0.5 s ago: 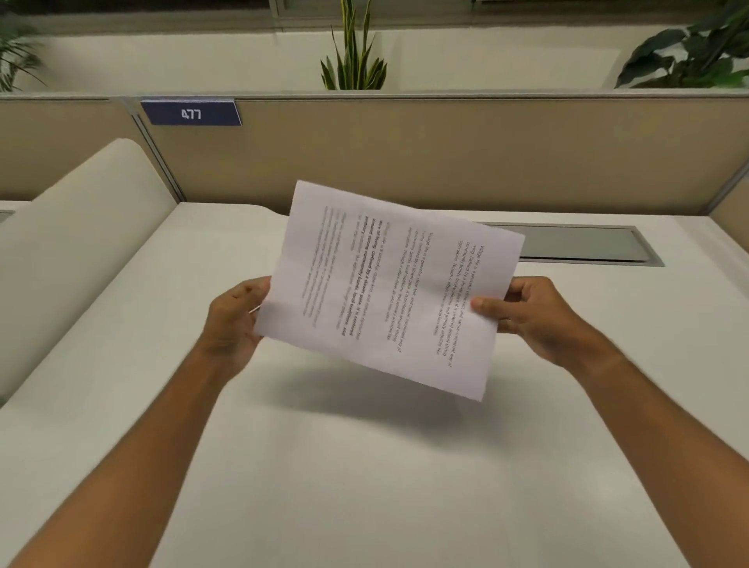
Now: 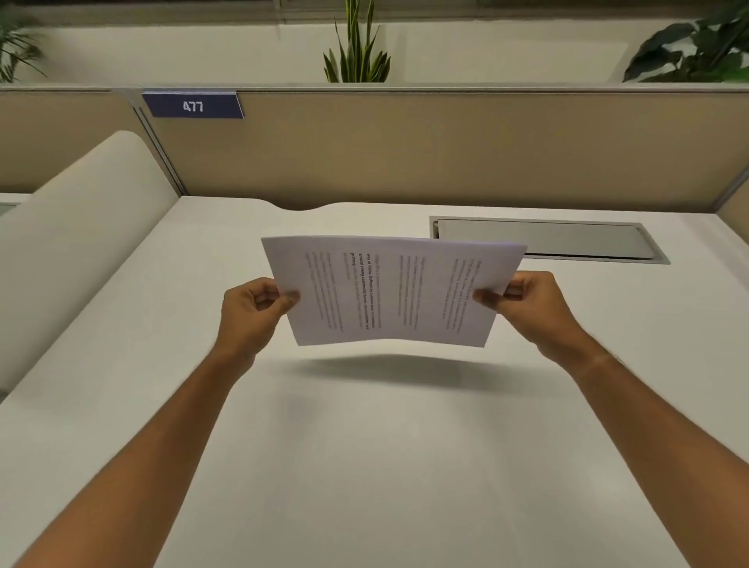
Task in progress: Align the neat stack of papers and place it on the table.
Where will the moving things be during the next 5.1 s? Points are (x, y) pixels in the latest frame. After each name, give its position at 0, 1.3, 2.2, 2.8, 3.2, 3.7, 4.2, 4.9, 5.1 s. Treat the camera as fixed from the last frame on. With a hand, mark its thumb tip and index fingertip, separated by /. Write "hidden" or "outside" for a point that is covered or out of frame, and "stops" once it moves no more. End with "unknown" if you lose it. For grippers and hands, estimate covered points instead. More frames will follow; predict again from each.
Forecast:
stack of printed white papers: (392, 292) (394, 299) (399, 282) (399, 281) (399, 278) (399, 279) (391, 261) (372, 256) (376, 254)
left hand: (297, 298)/(297, 293) (328, 276)/(328, 275) (336, 260)/(314, 185) (330, 267)/(300, 213) (325, 280)/(322, 256) (324, 289)/(327, 282) (320, 264)/(322, 259) (323, 249)/(320, 247) (330, 243)/(326, 242)
right hand: (474, 297)/(473, 283) (451, 286)/(442, 273) (470, 243)/(496, 170) (467, 256)/(500, 196) (466, 277)/(486, 238) (467, 291)/(466, 283) (453, 263)/(451, 256) (418, 249)/(422, 246) (420, 249)/(424, 246)

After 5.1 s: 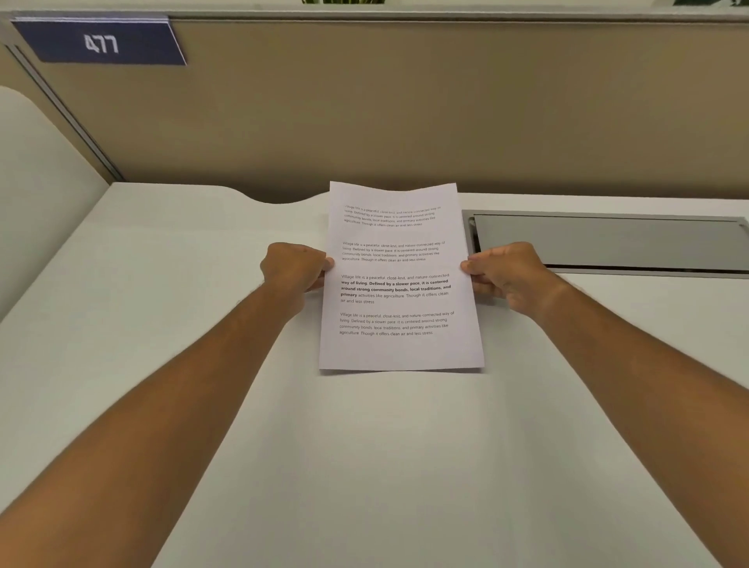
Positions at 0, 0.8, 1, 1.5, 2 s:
left hand: (329, 260)/(324, 259) (342, 249)/(328, 249) (341, 249)/(328, 248) stops

